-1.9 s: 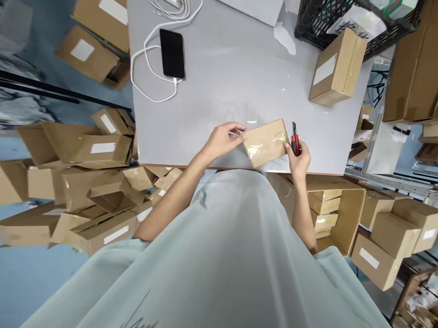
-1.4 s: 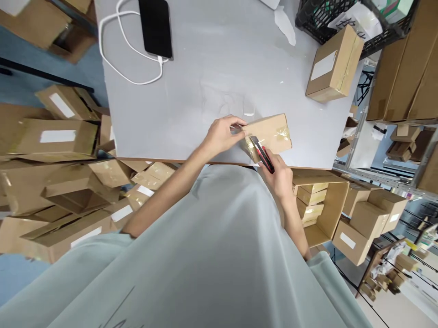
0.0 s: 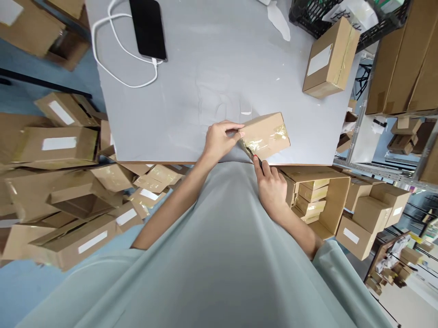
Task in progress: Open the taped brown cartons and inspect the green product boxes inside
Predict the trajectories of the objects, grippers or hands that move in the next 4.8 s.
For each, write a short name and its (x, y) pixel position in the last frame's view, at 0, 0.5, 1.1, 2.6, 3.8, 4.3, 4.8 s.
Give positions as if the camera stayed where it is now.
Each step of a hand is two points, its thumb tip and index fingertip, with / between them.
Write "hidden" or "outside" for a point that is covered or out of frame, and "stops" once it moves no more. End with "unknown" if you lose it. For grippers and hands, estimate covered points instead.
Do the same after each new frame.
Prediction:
small taped brown carton: (266, 137) (264, 135) (265, 135) (260, 131) (243, 138) (247, 137) (250, 135)
red and black utility knife: (254, 157) (250, 153) (280, 161) (286, 136) (275, 139) (278, 138) (254, 141)
left hand: (242, 133)/(246, 127) (242, 133)/(245, 127) (245, 129)/(243, 125) (280, 140)/(281, 135) (226, 149)/(218, 126) (216, 137)/(217, 124) (227, 145)/(227, 127)
right hand: (262, 174)/(252, 156) (262, 173)/(252, 156) (284, 170)/(284, 154) (287, 147)/(290, 134) (270, 137)/(268, 143) (272, 143)/(274, 151) (257, 144)/(255, 139)

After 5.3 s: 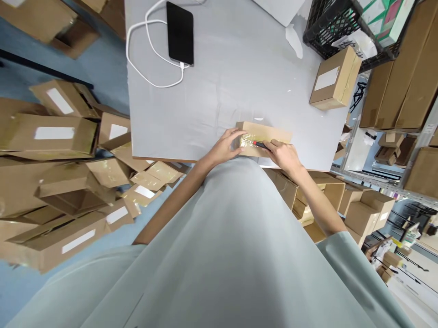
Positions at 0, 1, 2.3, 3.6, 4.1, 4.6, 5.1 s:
small taped brown carton: (264, 139) (266, 140) (247, 140) (275, 140) (278, 141) (277, 142) (277, 145)
red and black utility knife: (261, 145) (270, 142) (295, 148) (299, 140) (268, 152) (264, 152) (262, 161)
left hand: (243, 149)/(246, 132) (246, 148)/(245, 131) (225, 140)/(217, 124) (260, 131)/(258, 124) (261, 129)/(262, 125) stops
right hand: (263, 149)/(264, 144) (275, 144)/(272, 144) (295, 148)/(288, 148) (296, 146)/(295, 135) (269, 158)/(269, 146) (266, 162)/(268, 149) (266, 173)/(266, 161)

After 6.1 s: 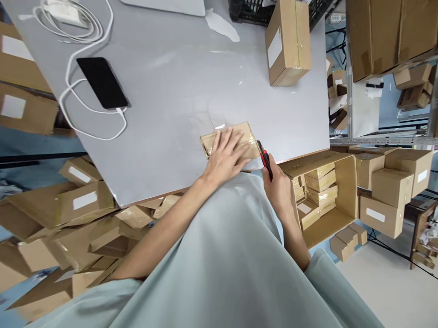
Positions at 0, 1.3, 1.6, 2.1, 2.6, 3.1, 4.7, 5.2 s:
small taped brown carton: (230, 146) (233, 145) (232, 145) (231, 146) (232, 149) (234, 151) (197, 156) (217, 146)
red and black utility knife: (265, 159) (264, 161) (270, 164) (258, 150) (262, 156) (266, 165) (282, 140) (282, 140)
right hand: (266, 170)/(267, 153) (269, 181)/(269, 160) (270, 179)/(273, 160) (261, 167)/(263, 148) (267, 170)/(265, 152) (273, 177)/(269, 162) (228, 147)/(226, 144) (241, 143)/(245, 134)

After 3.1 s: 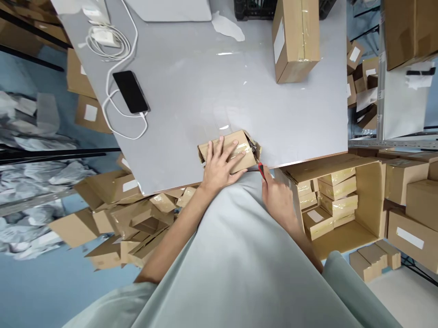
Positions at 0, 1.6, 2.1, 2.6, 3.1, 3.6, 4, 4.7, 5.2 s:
small taped brown carton: (229, 153) (177, 160) (193, 151) (185, 147) (197, 151) (197, 149) (202, 146) (196, 155) (196, 155)
red and black utility knife: (261, 169) (286, 141) stops
right hand: (266, 183)/(265, 166) (223, 149)/(226, 144) (236, 145)/(245, 135) (235, 113)/(240, 118) (236, 120)/(236, 113) (228, 151)/(227, 142) (257, 151)/(257, 142) (228, 157)/(230, 150) (222, 150)/(223, 147)

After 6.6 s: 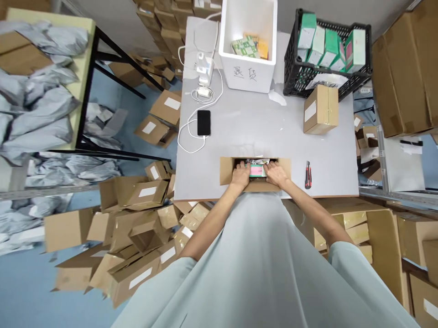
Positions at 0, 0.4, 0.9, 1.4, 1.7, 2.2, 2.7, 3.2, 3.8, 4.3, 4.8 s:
green product box with pink bottle picture: (257, 169) (257, 174) (253, 169) (251, 173) (250, 173) (257, 174) (259, 183) (255, 174) (260, 168) (260, 163) (251, 157)
left hand: (246, 178)/(250, 165) (241, 179)/(249, 168) (242, 184)/(242, 169) (248, 190)/(246, 168) (250, 190)/(244, 169) (244, 192)/(249, 169) (250, 196)/(243, 152) (252, 195)/(251, 168) (257, 188)/(255, 172) (247, 186)/(253, 174) (246, 180)/(239, 170)
right hand: (268, 177)/(265, 167) (268, 181)/(265, 167) (274, 174)/(277, 152) (262, 166)/(267, 150) (260, 166)/(267, 149) (268, 164)/(275, 150) (267, 166)/(262, 172) (267, 176)/(266, 163) (259, 167)/(273, 148) (269, 160)/(265, 149) (252, 171)/(264, 149)

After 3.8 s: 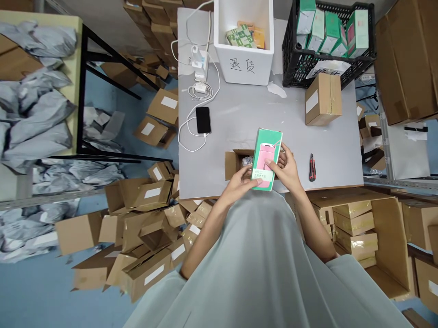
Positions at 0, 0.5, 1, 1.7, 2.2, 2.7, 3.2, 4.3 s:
green product box with pink bottle picture: (266, 160) (266, 156) (256, 151) (261, 152) (261, 155) (265, 156) (259, 155) (264, 158)
left hand: (264, 181)/(260, 166) (253, 180)/(257, 167) (252, 174)/(244, 165) (248, 177)/(256, 169) (259, 181)/(249, 173) (247, 176)/(257, 175) (258, 180)/(251, 171) (254, 184)/(257, 172)
right hand: (265, 160)/(276, 140) (274, 152)/(269, 141) (258, 164)/(268, 142) (269, 163)/(265, 150) (258, 166)/(272, 141) (268, 164)/(267, 150) (267, 166)/(273, 144) (272, 164)/(266, 149)

